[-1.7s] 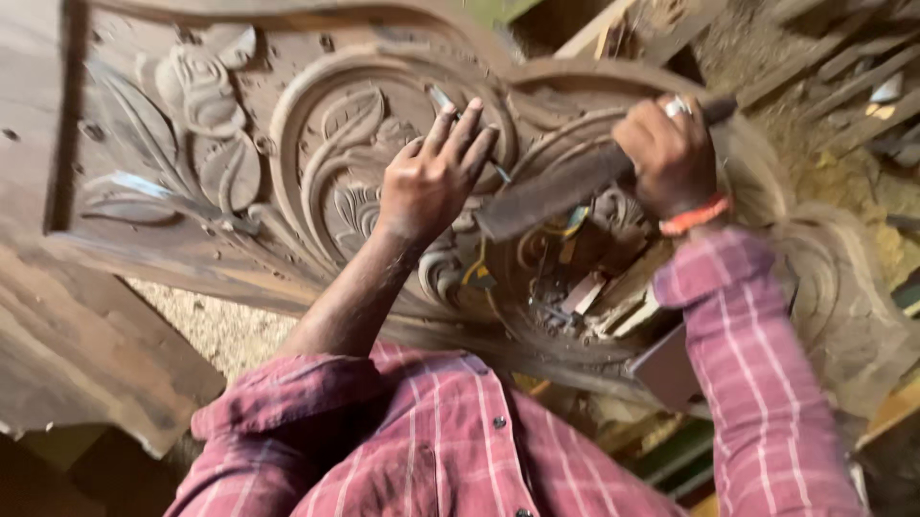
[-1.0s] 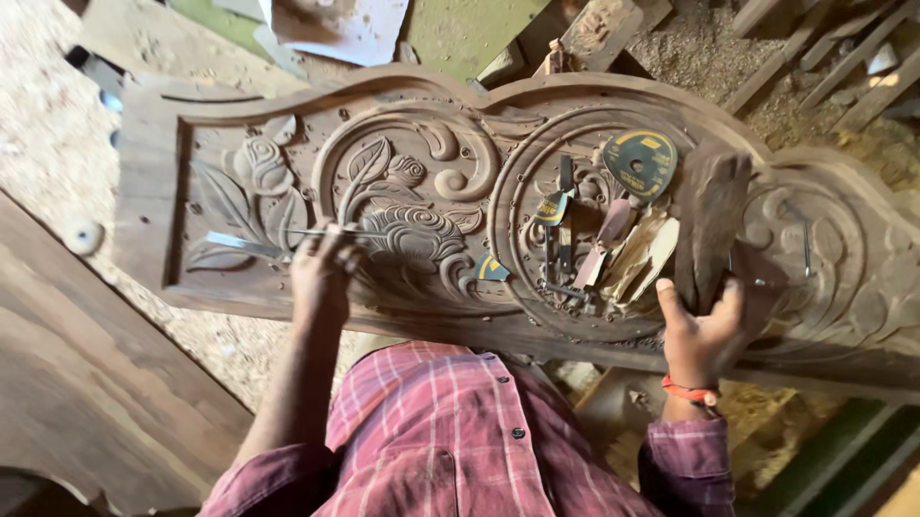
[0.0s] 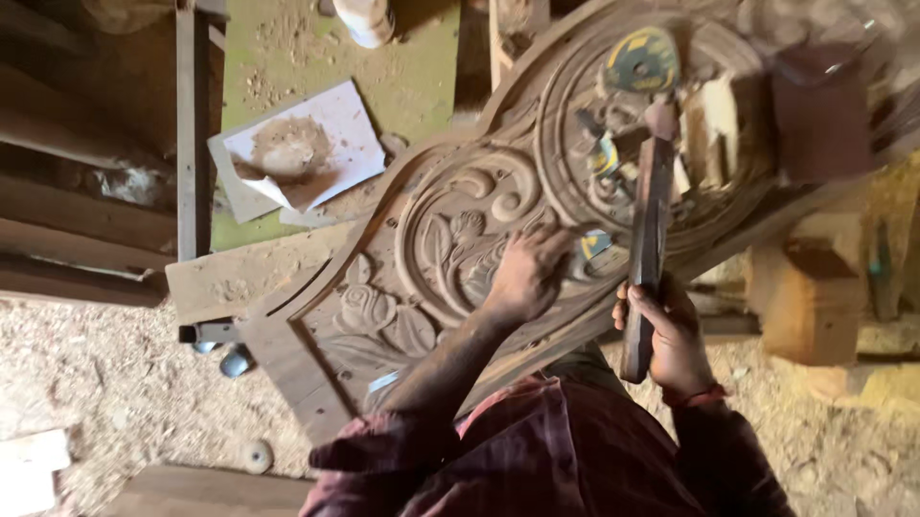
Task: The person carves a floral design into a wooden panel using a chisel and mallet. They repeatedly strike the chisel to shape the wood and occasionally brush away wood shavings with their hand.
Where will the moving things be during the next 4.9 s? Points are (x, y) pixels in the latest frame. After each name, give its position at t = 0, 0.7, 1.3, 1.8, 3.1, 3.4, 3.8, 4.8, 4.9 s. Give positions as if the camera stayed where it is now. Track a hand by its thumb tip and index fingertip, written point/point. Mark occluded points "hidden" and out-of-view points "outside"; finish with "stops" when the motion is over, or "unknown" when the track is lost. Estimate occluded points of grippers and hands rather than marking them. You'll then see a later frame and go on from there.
dark wooden stick mallet: (648, 258) (560, 245) (586, 226) (576, 232) (557, 208) (571, 194) (591, 238) (528, 198) (502, 172)
thin metal carving chisel: (553, 230) (506, 186) (510, 185) (510, 183) (501, 166) hidden hidden (386, 297) (383, 275)
left hand: (565, 252)/(574, 229) (542, 203)/(541, 198) (543, 202)/(538, 202) (544, 193)/(540, 196) (533, 158)/(531, 160) (490, 158)/(482, 157) (354, 279)/(350, 286) (394, 286)/(386, 284) (394, 260)/(386, 260)
right hand: (641, 292)/(636, 282) (529, 283)/(543, 268) (536, 256)/(558, 248) (536, 260)/(577, 254) (548, 233)/(574, 213) (548, 231)/(561, 216) (564, 269)/(588, 247) (552, 257)/(543, 215) (543, 253)/(523, 209)

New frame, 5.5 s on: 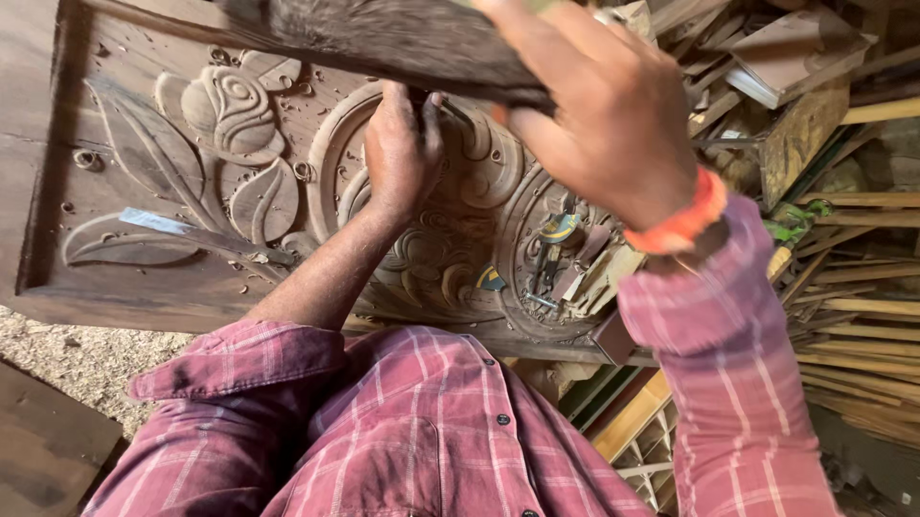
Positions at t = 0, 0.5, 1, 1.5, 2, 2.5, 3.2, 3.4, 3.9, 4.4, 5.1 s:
dark wooden stick mallet: (424, 46) (480, 45) (479, 57) (504, 39) (473, 56) (501, 36) (515, 51) (544, 35) (537, 50) (538, 63) (585, 86)
thin metal carving chisel: (421, 103) (436, 88) (443, 100) (440, 88) (442, 100) (440, 82) (455, 96) (452, 84) (455, 82) (461, 89) (475, 91)
left hand: (430, 99)/(411, 75) (435, 100)/(415, 70) (435, 101)/(423, 77) (440, 98)/(422, 81) (436, 100)/(421, 85) (439, 95)/(426, 75) (451, 89)/(430, 73) (451, 87)/(435, 65) (454, 83)/(441, 64) (461, 82)/(454, 65) (475, 93)/(469, 73)
right hand: (512, 111)/(508, 11) (492, 86)/(483, 24) (505, 90)/(497, 42) (504, 77)/(509, 32) (502, 92)/(499, 44) (502, 69)/(517, 24) (517, 94)/(535, 28) (529, 75)/(546, 18) (551, 99)/(556, 20) (559, 118)/(567, 11) (573, 143)/(603, 42)

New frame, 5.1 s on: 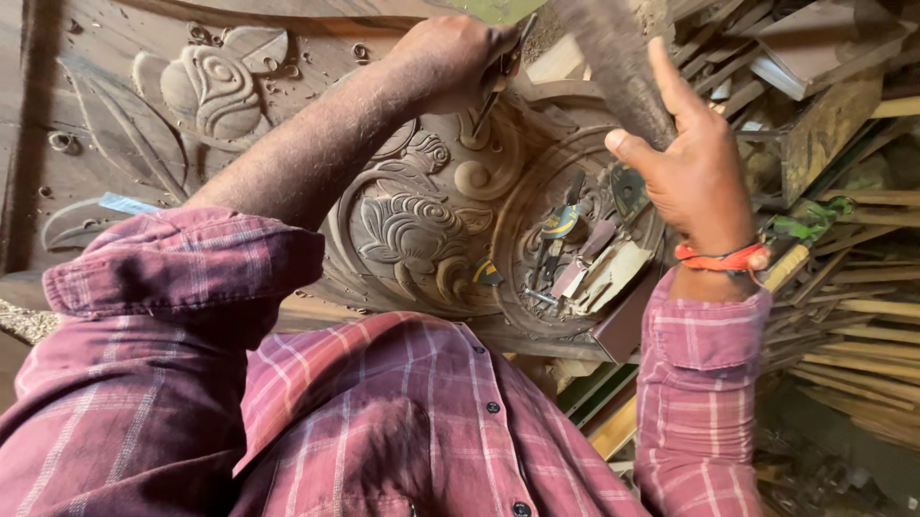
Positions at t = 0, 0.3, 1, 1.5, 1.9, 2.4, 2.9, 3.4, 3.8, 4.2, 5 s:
dark wooden stick mallet: (625, 75) (632, 92) (589, 139) (561, 215) (548, 265) (501, 295) (497, 304) (483, 305) (506, 307) stops
thin metal carving chisel: (503, 75) (504, 79) (500, 106) (495, 126) (426, 156) (325, 199) (201, 252) (261, 284) (241, 194) (257, 200) (257, 191)
small green and yellow abrasive disc fragment: (487, 273) (487, 273) (487, 273) (487, 273) (487, 273) (487, 273) (487, 273) (487, 273) (462, 281) (457, 296) (451, 45)
left hand: (502, 77)/(498, 55) (499, 88)/(500, 65) (506, 107)/(516, 88) (489, 140)/(510, 131) (491, 144)/(493, 134) (287, 124)/(283, 110) (200, 263)/(214, 234) (263, 283)/(276, 265) (244, 219)/(270, 207) (259, 225)/(287, 215) (271, 228)/(283, 186)
right hand: (606, 135)/(650, 28) (610, 159)/(662, 66) (575, 205)/(639, 141) (514, 258)/(582, 228) (491, 295)/(532, 273) (457, 330)/(497, 309) (459, 331)/(491, 300) (452, 319)/(503, 297) (444, 285)/(468, 264) (439, 275)/(453, 266) (441, 60)/(454, 55)

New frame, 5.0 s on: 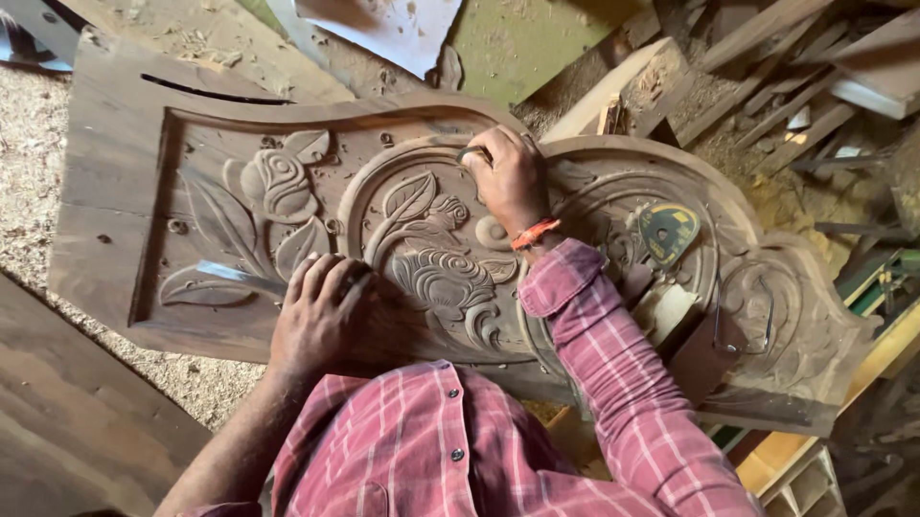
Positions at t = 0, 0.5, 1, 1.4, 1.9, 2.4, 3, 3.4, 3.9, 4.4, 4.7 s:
dark wooden stick mallet: (570, 360) (570, 360) (570, 360) (570, 360) (570, 360) (570, 360) (568, 344) (572, 350) (481, 381) (400, 303) (473, 207)
thin metal carving chisel: (352, 280) (355, 284) hidden hidden hidden (347, 279) (379, 326) (364, 299) (409, 210) (443, 164) (434, 166)
small green and yellow abrasive disc fragment: (473, 155) (476, 163) (499, 187) (503, 189) (502, 273) (503, 352) (526, 337) stops
flat wide steel chisel: (256, 281) (256, 281) (256, 281) (256, 281) (256, 281) (255, 295) (298, 276) stops
left hand: (362, 306)/(369, 274) (365, 304)/(367, 272) (364, 308)/(367, 274) (367, 310)/(369, 279) (347, 311)/(366, 281) (349, 298)/(359, 283) (377, 331)/(378, 311) (381, 308)/(378, 293) (416, 207)/(412, 203) (454, 163)/(445, 159) (449, 165)/(437, 157)
right hand: (473, 165)/(481, 159) (473, 168)/(483, 165) (482, 178)/(493, 175) (484, 185)/(493, 187) (507, 269)/(511, 262) (530, 365)/(537, 348) (564, 378)/(598, 356) (564, 390)/(601, 365) (501, 445)/(527, 390) (468, 343)/(442, 306) (546, 224)/(527, 181)

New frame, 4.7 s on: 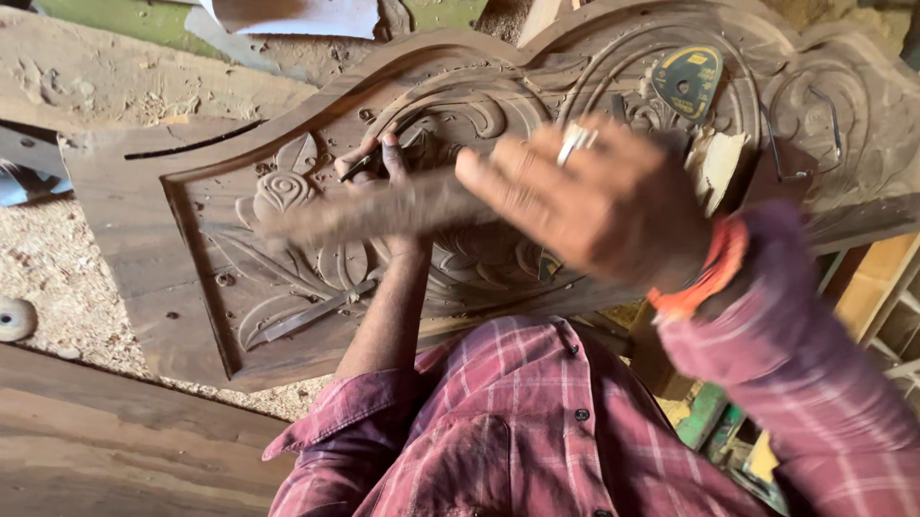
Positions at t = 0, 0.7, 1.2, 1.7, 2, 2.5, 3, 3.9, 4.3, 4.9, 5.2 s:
dark wooden stick mallet: (417, 204) (314, 175) (337, 161) (304, 159) (317, 147) (333, 165) (310, 156) (313, 145) (342, 126) (631, 249) (636, 256)
thin metal carving chisel: (377, 152) (377, 156) hidden hidden hidden hidden hidden hidden hidden (559, 135) (548, 120)
left hand: (391, 144)/(375, 142) (398, 141)/(384, 136) (399, 135)/(390, 133) (393, 132)/(380, 127) (393, 131)/(387, 131) (397, 138)/(389, 149) (402, 133)/(399, 141) (407, 132)/(403, 132) (401, 128)/(389, 125) (553, 144)/(599, 123) (585, 161)/(579, 151)
right hand: (498, 187)/(456, 156) (366, 112)/(335, 106) (372, 107)/(364, 96) (380, 114)/(362, 103) (380, 113)/(358, 101) (376, 114)/(349, 101) (379, 105)/(339, 91) (374, 107)/(344, 89) (449, 65)/(388, 49) (612, 280)/(617, 279) (613, 291)/(613, 289)

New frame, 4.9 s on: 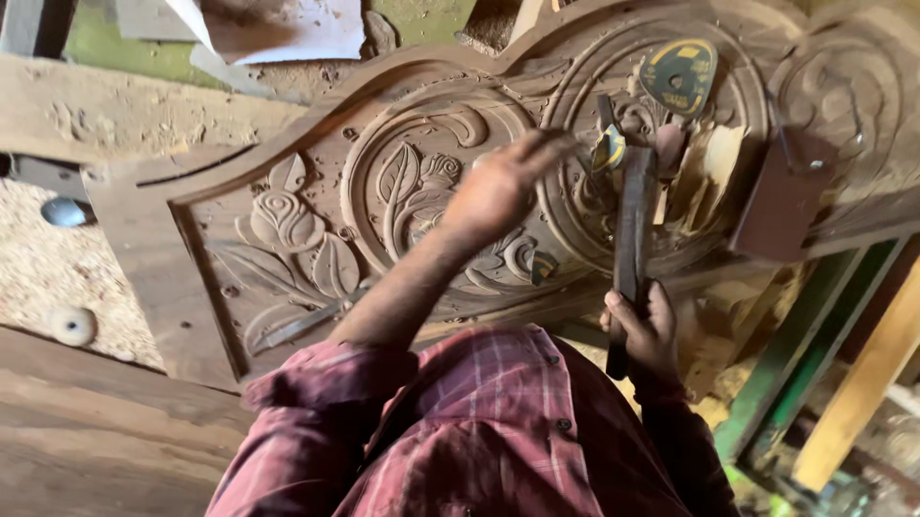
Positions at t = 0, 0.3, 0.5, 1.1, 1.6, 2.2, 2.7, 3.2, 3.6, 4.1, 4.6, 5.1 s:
dark wooden stick mallet: (631, 258) (636, 266) (627, 263) (586, 183) (615, 191) (583, 181) (611, 195) (583, 181) (599, 180) (642, 195) (628, 190) (570, 175)
thin metal carving chisel: (532, 155) (530, 128) (528, 131) (528, 131) (528, 130) (524, 132) (524, 129) (517, 127) (522, 137) (528, 150) (522, 128) (517, 119)
left hand: (527, 165)/(573, 138) (573, 170)/(569, 156) (567, 157)/(563, 140) (572, 151)/(565, 137) (572, 149)/(559, 135) (568, 154)/(555, 144) (567, 149)/(555, 136) (562, 133)/(546, 120) (542, 122)/(531, 106) (569, 171)/(553, 153) (568, 142)/(552, 131) (562, 127)/(549, 124)
right hand: (611, 293)/(619, 289) (612, 305)/(614, 300) (603, 301)/(606, 295) (562, 224)/(572, 220) (576, 219)/(582, 215) (542, 222)/(558, 204) (558, 224)/(576, 203) (558, 209)/(565, 194) (575, 201)/(571, 205) (615, 209)/(620, 202) (588, 211)/(612, 206) (536, 211)/(566, 189)

